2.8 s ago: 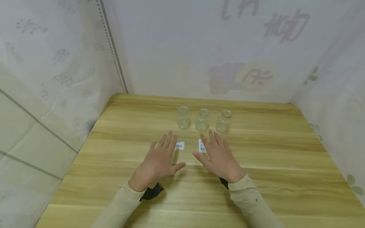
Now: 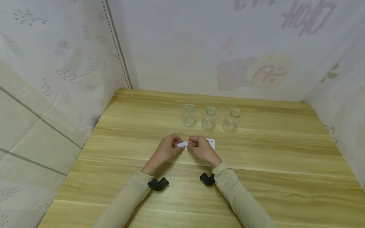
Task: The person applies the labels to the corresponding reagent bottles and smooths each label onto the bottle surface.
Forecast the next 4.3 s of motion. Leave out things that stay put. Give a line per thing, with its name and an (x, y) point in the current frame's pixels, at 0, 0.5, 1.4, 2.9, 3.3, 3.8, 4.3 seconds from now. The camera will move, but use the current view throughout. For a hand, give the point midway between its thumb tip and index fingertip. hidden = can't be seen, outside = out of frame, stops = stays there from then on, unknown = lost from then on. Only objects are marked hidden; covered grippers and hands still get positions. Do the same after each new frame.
small white printed label: (182, 146) (185, 145) (202, 161) (203, 162) (204, 163) (202, 165) (202, 161)
left hand: (178, 147) (181, 144) (196, 158) (200, 162) (200, 162) (199, 164) (196, 163)
right hand: (184, 143) (186, 142) (205, 156) (201, 155) (201, 155) (197, 155) (198, 154)

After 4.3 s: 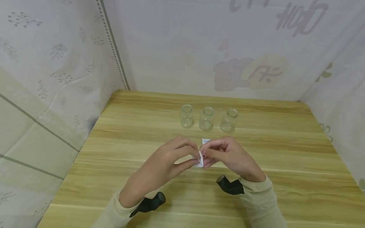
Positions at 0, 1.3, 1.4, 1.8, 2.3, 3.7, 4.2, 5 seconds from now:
small white printed label: (200, 161) (195, 156) (194, 156) (190, 154) (182, 149) (187, 149) (192, 139) (186, 114)
small blank backing paper: hidden (197, 159) (197, 159) (194, 158) (184, 168) (187, 196) stops
left hand: (194, 163) (187, 146) (186, 145) (182, 143) (175, 139) (178, 142) (181, 141) (177, 116)
right hand: (195, 155) (194, 152) (193, 152) (192, 154) (184, 165) (189, 150) (196, 140) (187, 116)

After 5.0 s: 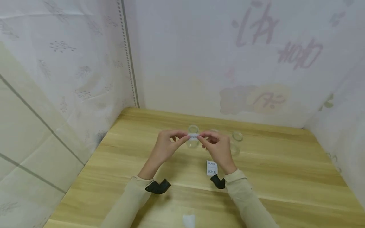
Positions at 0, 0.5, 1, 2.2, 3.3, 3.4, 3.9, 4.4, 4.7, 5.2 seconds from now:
small white printed label: (193, 136) (192, 142) stops
right hand: (194, 138) (191, 145) (190, 146) (190, 147) (189, 146) (190, 146) (189, 145) (189, 144) stops

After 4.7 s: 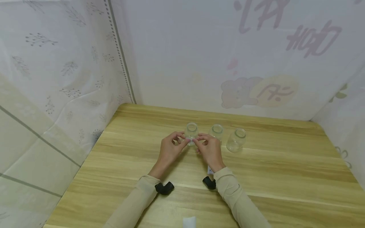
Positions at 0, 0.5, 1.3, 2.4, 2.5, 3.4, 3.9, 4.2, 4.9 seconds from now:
backing sheet with printed label: (210, 171) (210, 171) (210, 171) (210, 171) (210, 171) (210, 171) (210, 171) (214, 170) (220, 172)
left hand: (183, 140) (182, 141) (179, 141) (180, 143) (180, 143) (174, 143) (191, 161) (202, 163) (208, 168)
right hand: (190, 141) (191, 139) (191, 138) (189, 138) (189, 138) (195, 140) (212, 155) (214, 165) (217, 167)

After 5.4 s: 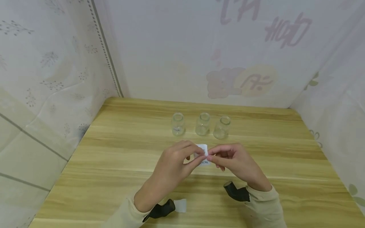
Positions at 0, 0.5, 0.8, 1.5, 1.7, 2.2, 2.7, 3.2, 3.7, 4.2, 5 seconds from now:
small white printed label: (202, 149) (204, 150) (206, 150) (206, 151) (206, 149) (205, 147) (207, 147) (208, 147) (198, 147) (193, 143) (193, 144)
backing sheet with printed label: (204, 156) (205, 159) (206, 160) (205, 160) (205, 159) (204, 159) (205, 159) (205, 158) (201, 156) (197, 155) (198, 175)
left hand: (201, 159) (202, 160) (203, 161) (201, 161) (201, 160) (201, 159) (201, 159) (200, 155) (193, 148) (184, 142) (184, 144)
right hand: (203, 159) (204, 160) (205, 160) (204, 160) (204, 160) (203, 158) (203, 159) (203, 159) (202, 157) (199, 159) (206, 166)

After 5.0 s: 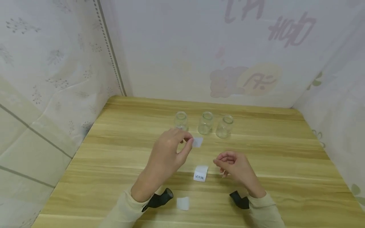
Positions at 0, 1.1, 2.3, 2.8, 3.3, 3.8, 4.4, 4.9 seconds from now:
small white printed label: (197, 142) (207, 145) (208, 142) (208, 142) (209, 129) (207, 128) (206, 132) (207, 134)
left hand: (188, 142) (195, 144) (197, 144) (199, 143) (200, 129) (198, 129) (199, 129) (198, 135)
right hand: (209, 165) (210, 146) (212, 145) (211, 145) (208, 132) (206, 131) (206, 134) (206, 135)

